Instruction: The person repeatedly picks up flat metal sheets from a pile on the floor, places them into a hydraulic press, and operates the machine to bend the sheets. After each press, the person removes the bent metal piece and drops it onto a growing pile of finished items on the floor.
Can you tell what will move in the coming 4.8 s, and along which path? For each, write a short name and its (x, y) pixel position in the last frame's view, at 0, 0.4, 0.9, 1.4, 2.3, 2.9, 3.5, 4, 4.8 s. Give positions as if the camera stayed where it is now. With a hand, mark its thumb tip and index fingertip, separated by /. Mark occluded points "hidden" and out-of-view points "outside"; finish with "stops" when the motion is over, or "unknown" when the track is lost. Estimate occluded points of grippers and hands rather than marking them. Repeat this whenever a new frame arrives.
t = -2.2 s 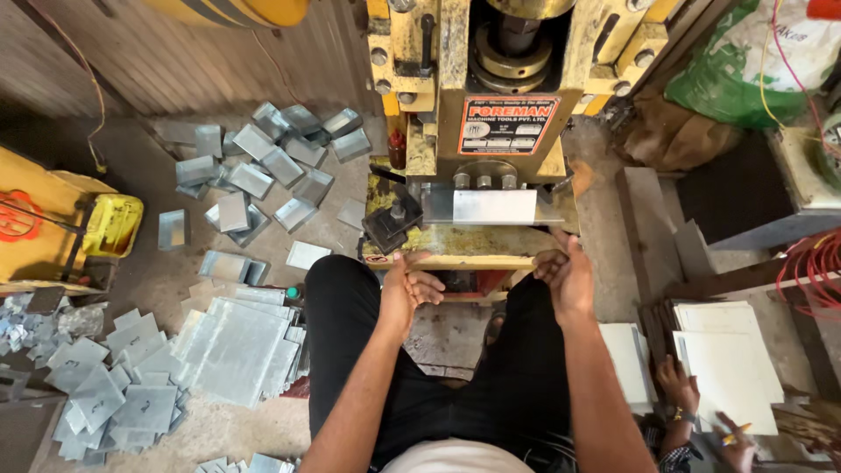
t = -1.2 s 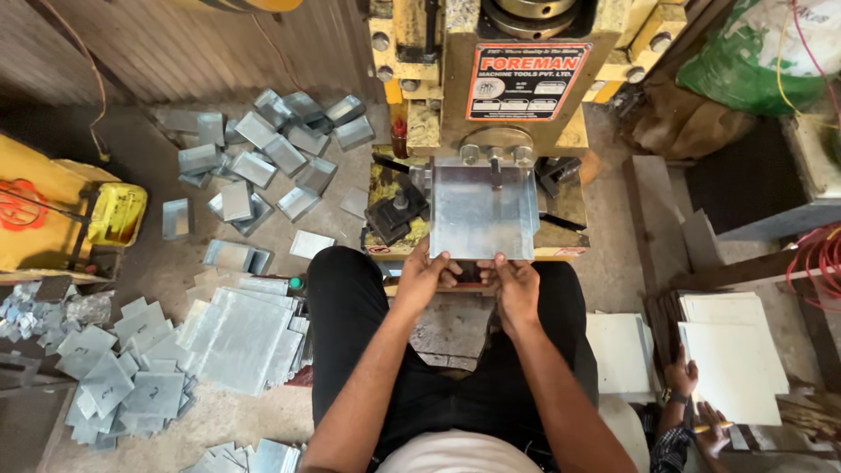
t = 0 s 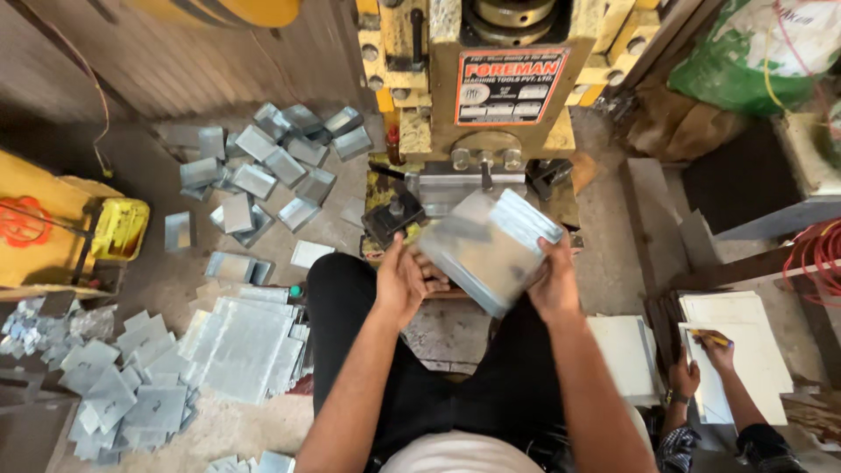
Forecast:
notched metal sheet folded into a tray: (489, 250) (480, 201) (479, 204) (486, 189) (539, 216) (418, 272) (357, 247) (312, 228) (312, 228)
notched metal sheet folded into a tray: (242, 348) (242, 348) (242, 348) (242, 348) (242, 348) (242, 348) (242, 348) (225, 344) (451, 257)
left hand: (405, 236)/(442, 239) (441, 240)/(428, 213) (438, 231)/(415, 231) (447, 243)/(432, 203) (489, 259)/(467, 222) (367, 304)/(365, 289) (232, 373)/(206, 389) (214, 362)/(222, 371) (391, 271)/(404, 265)
right hand: (540, 237)/(541, 214) (498, 237)/(527, 204) (501, 233)/(536, 204) (506, 234)/(527, 196) (567, 208)/(590, 199) (426, 305)/(446, 250) (408, 312)/(399, 302) (412, 320)/(403, 312) (507, 301)/(503, 285)

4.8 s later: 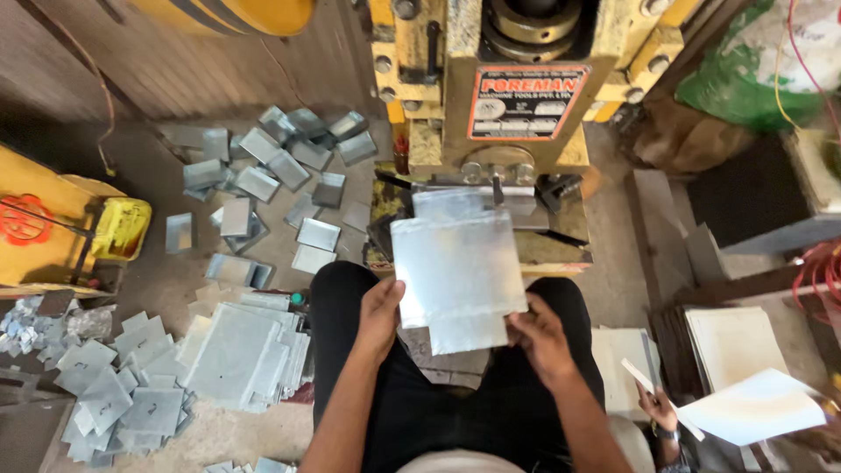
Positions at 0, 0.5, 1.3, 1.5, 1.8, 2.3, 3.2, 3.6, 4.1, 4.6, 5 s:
notched metal sheet folded into a tray: (459, 269) (488, 255) (487, 239) (487, 241) (499, 226) (493, 254) (480, 237) (485, 245) (484, 225) (485, 228) (485, 237)
left hand: (399, 282)/(411, 276) (435, 283)/(442, 276) (431, 274)/(440, 261) (419, 268)/(437, 264) (405, 267)/(441, 264) (465, 304)/(480, 279) (426, 274)/(435, 264) (421, 281)/(438, 277) (421, 266)/(457, 268) (443, 265)/(449, 254) (445, 278)/(453, 283)
right hand: (514, 315)/(510, 298) (537, 293)/(540, 269) (540, 279)/(547, 254) (552, 273)/(546, 255) (596, 256)/(557, 242) (497, 397)/(475, 392) (537, 277)/(540, 251) (570, 273)/(543, 261) (542, 222)/(532, 224) (498, 277)/(493, 270) (496, 279)/(493, 278)

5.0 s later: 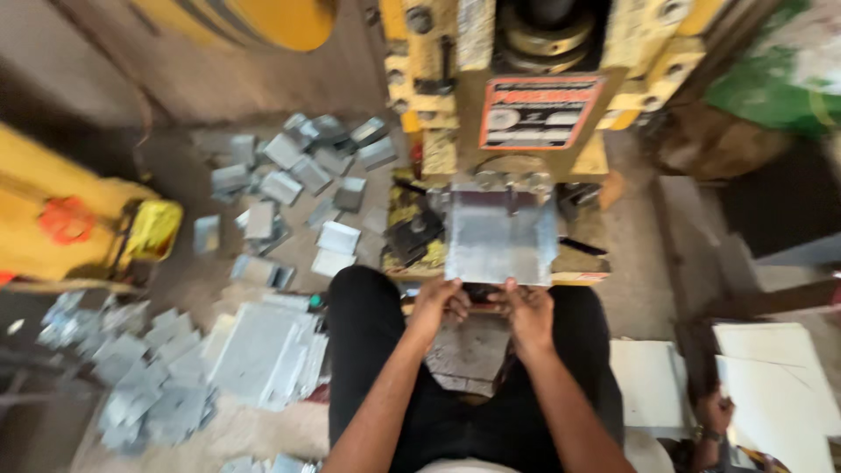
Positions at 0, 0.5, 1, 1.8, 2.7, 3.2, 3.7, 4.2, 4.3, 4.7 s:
notched metal sheet folded into a tray: (499, 238) (506, 214) (518, 277) (503, 224) (505, 223) (459, 298) (230, 173) hidden hidden hidden
notched metal sheet with a dark dot: (260, 351) (260, 351) (260, 351) (260, 351) (260, 351) (260, 351) (260, 351) (247, 348) (246, 345) (283, 275)
left hand: (458, 278)/(465, 284) (493, 284)/(496, 276) (481, 287)/(485, 302) (462, 256)/(449, 224) (466, 262)/(446, 225) (420, 312)/(417, 303) (262, 293)/(250, 286) (227, 372)/(223, 385) (226, 360)/(232, 369) (253, 317)/(258, 311)
right hand: (510, 281)/(506, 279) (519, 281)/(511, 281) (609, 273)/(552, 262) (521, 258)/(554, 232) (539, 258)/(553, 232) (499, 315)/(516, 284) (424, 349)/(410, 336) (446, 329)/(435, 321) (446, 330)/(435, 323) (466, 339)/(455, 331)

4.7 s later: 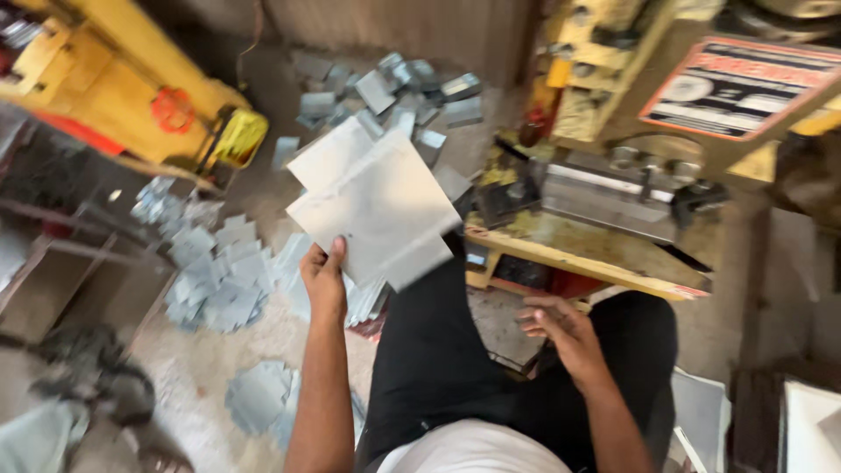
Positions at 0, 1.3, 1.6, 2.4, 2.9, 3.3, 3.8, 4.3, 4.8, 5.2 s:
notched metal sheet with a dark dot: (374, 208) (580, 241) (586, 242) (595, 234) (599, 227) (581, 245) (584, 229) (596, 225) (592, 227) (589, 221)
left hand: (341, 239)/(345, 236) (522, 258)/(527, 264) (525, 255)/(536, 252) (513, 233)/(539, 245) (528, 231)/(560, 251) (570, 284)/(571, 267) (530, 250)/(535, 246) (528, 236)/(541, 230) (505, 228)/(534, 242) (515, 232)/(544, 253)
right hand: (538, 313)/(527, 302) (630, 282)/(632, 256) (635, 284)/(652, 254) (697, 257)/(654, 238) (673, 243)/(659, 235) (607, 374)/(578, 360) (631, 289)/(645, 264) (648, 281)/(657, 258) (678, 274)/(651, 261) (652, 232)/(638, 231)

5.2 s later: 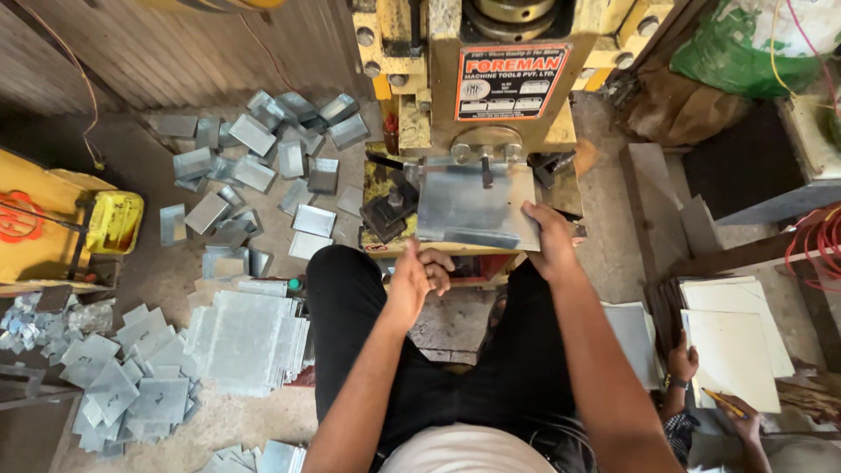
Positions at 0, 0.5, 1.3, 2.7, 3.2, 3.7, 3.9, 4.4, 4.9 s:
notched metal sheet with a dark dot: (477, 208) (475, 205) (483, 197) (477, 196) (477, 195) (480, 194) (478, 206) (408, 251) (275, 147)
left hand: (406, 240)/(441, 252) (430, 245)/(431, 228) (479, 241)/(483, 249) (430, 234)/(420, 210) (430, 229)/(420, 206) (445, 222)/(420, 190) (435, 240)/(424, 223) (369, 276)/(371, 264) (258, 297)/(229, 299)
right hand: (529, 204)/(519, 205) (487, 252)/(484, 243) (511, 256)/(503, 249) (501, 231)/(529, 200) (502, 229)/(529, 199) (496, 223)/(529, 192) (522, 228)/(526, 209) (472, 306)/(463, 256) (422, 307)/(409, 297)

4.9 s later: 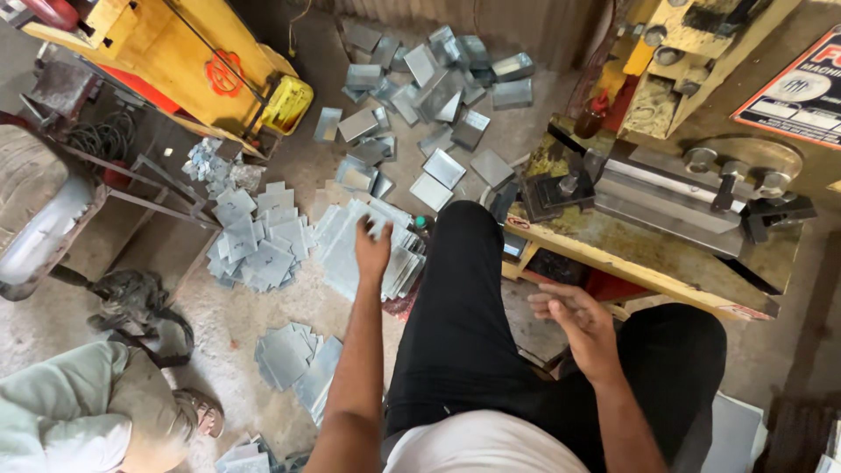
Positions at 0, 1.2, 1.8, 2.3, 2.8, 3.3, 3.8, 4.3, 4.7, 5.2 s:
notched metal sheet: (357, 250) (355, 237) (568, 260) (652, 258) (658, 248) (662, 234) (648, 244) (656, 254) (656, 245) (695, 226)
left hand: (391, 220)/(366, 210) (338, 248)/(341, 256) (507, 241)/(515, 243) (588, 266)/(591, 259) (590, 245)/(600, 244) (569, 218)/(599, 237) (625, 283)/(631, 267) (588, 266)/(586, 267) (588, 251)/(595, 246) (555, 225)/(589, 247)
right hand: (553, 303)/(542, 287) (541, 303)/(531, 293) (626, 335)/(625, 304) (714, 315)/(727, 290) (724, 305)/(727, 282) (754, 258)/(728, 250) (644, 406)/(621, 403) (696, 322)/(726, 294) (712, 309)/(723, 284) (813, 310)/(749, 277)

